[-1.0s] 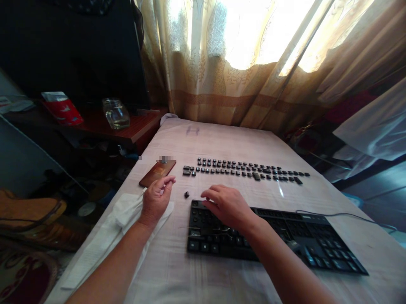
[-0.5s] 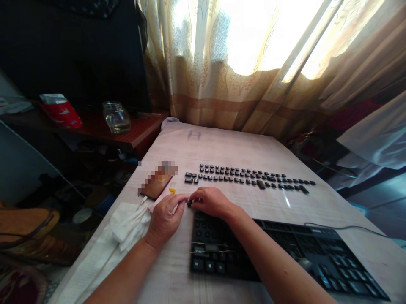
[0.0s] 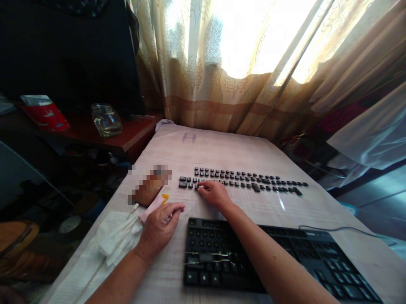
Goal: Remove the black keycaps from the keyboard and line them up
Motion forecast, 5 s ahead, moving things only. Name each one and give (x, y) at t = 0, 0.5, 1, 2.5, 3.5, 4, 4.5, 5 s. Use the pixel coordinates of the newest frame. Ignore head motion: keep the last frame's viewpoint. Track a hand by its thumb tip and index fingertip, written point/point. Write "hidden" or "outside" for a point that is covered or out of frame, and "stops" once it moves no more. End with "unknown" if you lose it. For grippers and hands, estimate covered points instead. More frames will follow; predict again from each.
wire keycap puller with black handle: (206, 258) (206, 258) (206, 258) (249, 220) (226, 244) (230, 245) (245, 229) (232, 243)
left hand: (178, 210)/(184, 208) (179, 211)/(185, 209) (179, 212)/(185, 210) (181, 213)/(183, 209) (182, 215)/(185, 211) (183, 215)/(186, 211) (183, 216)/(187, 212) (187, 218)/(190, 215)
right hand: (199, 189)/(197, 185) (199, 188)/(197, 184) (202, 190)/(200, 185) (243, 234)/(235, 221) (224, 247)/(216, 246) (224, 248)/(219, 250) (235, 236)/(230, 239) (222, 243)/(215, 244)

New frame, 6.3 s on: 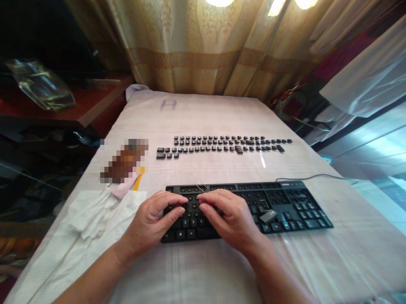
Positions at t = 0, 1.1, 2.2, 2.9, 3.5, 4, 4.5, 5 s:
wire keycap puller with black handle: (209, 197) (212, 200) (210, 197) (210, 197) (210, 197) (210, 193) (219, 181) (212, 187)
black keycap: hidden (199, 194) (182, 155) stops
left hand: (182, 207)/(186, 203) (166, 199)/(171, 196) (160, 188)/(165, 189) (161, 188)/(165, 189) (163, 189)/(166, 190) (165, 190)/(168, 191) stops
right hand: (203, 204)/(197, 202) (200, 198)/(195, 192) (184, 158)/(182, 154) (185, 159)/(182, 153) (204, 170)/(204, 172) (217, 204)/(218, 201) (221, 201)/(216, 191) (209, 202)/(208, 197)

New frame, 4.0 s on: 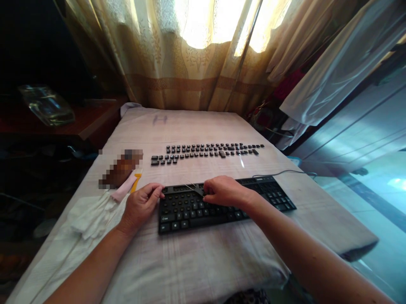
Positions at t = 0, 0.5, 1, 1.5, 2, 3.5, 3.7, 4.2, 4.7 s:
wire keycap puller with black handle: (200, 193) (206, 180) (201, 185) (194, 197) (194, 198) (208, 183) (205, 185) (199, 192) (204, 202)
left hand: (161, 189)/(163, 191) (163, 190)/(164, 190) (163, 190)/(165, 191) (163, 191)/(165, 192) (165, 190)/(166, 192) (169, 194)/(169, 191) (188, 208)/(185, 200) (188, 206)/(188, 202) (180, 200)/(182, 194)
right hand: (206, 199)/(206, 197) (207, 191)/(203, 185) (198, 195)/(197, 192) (196, 200)/(192, 200) (196, 201)/(190, 202) (199, 189)/(200, 187) (197, 190)/(198, 188) (192, 199)/(191, 196) (201, 195)/(191, 194)

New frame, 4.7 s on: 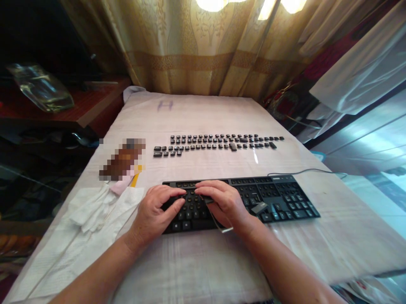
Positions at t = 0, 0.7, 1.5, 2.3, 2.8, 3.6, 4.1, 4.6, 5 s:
wire keycap puller with black handle: (209, 203) (203, 214) (199, 213) (199, 213) (199, 213) (211, 185) (242, 164) (242, 175) (240, 176)
black keycap: hidden (181, 197) (187, 154) stops
left hand: (182, 199)/(184, 192) (178, 200)/(180, 194) (159, 184)/(163, 182) (160, 184)/(165, 186) (163, 185)/(167, 186) (164, 185)/(167, 186) (163, 185)/(164, 185) (163, 185)/(164, 185) (162, 184)/(162, 182)
right hand: (205, 196)/(194, 194) (189, 200)/(180, 192) (190, 156)/(187, 154) (191, 156)/(186, 152) (201, 192)/(192, 194) (210, 190)/(205, 189) (225, 178)/(225, 169) (225, 187)/(222, 180) (222, 183)/(220, 183)

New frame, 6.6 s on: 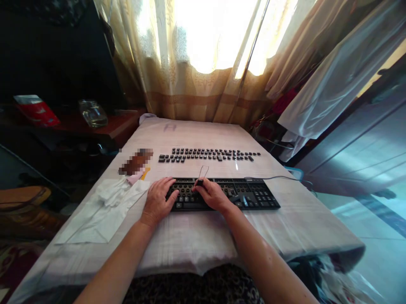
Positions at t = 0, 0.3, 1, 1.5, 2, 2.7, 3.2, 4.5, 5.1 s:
wire keycap puller with black handle: (199, 183) (200, 182) (201, 181) (195, 187) (198, 186) (204, 195) hidden hidden (206, 193)
black keycap: hidden hidden hidden (183, 196) (185, 194) (171, 188) (175, 189) (187, 160) (187, 160)
left hand: (175, 190)/(176, 182) (183, 200)/(179, 184) (189, 199)/(187, 190) (185, 197)/(186, 193) (184, 196)/(183, 191) (173, 189)/(174, 185) (174, 190)/(175, 189) (154, 177)/(157, 175) (156, 178)/(159, 176)
right hand: (196, 187)/(194, 188) (196, 185)/(196, 187) (196, 184)/(195, 185) (190, 190)/(187, 190) (191, 190)/(190, 189) (208, 193)/(199, 191) (177, 194)/(174, 189) (189, 163)/(187, 160) (202, 172)/(198, 173)

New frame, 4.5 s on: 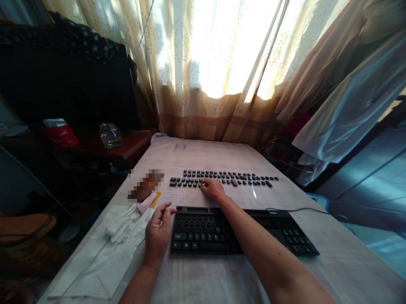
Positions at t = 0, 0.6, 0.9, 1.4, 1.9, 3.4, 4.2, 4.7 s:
wire keycap puller with black handle: hidden (225, 229) (225, 229) (231, 213) (255, 194) (201, 222) (215, 208) (216, 216)
black keyboard: (240, 231) (240, 231) (240, 231) (240, 231) (240, 233) (226, 237) stops
left hand: (168, 209)/(171, 205) (171, 210)/(173, 206) (170, 213)/(173, 210) (170, 214)/(173, 209) (182, 221)/(180, 211) (166, 222)/(168, 215) (173, 228)/(171, 217) (199, 239)/(194, 225)
right hand: (202, 187)/(200, 184) (219, 201)/(213, 201) (230, 218)/(218, 218) (232, 217)/(230, 215) (248, 200)/(246, 198) (202, 231)/(197, 231) (207, 215)/(206, 219) (208, 224)/(206, 227)

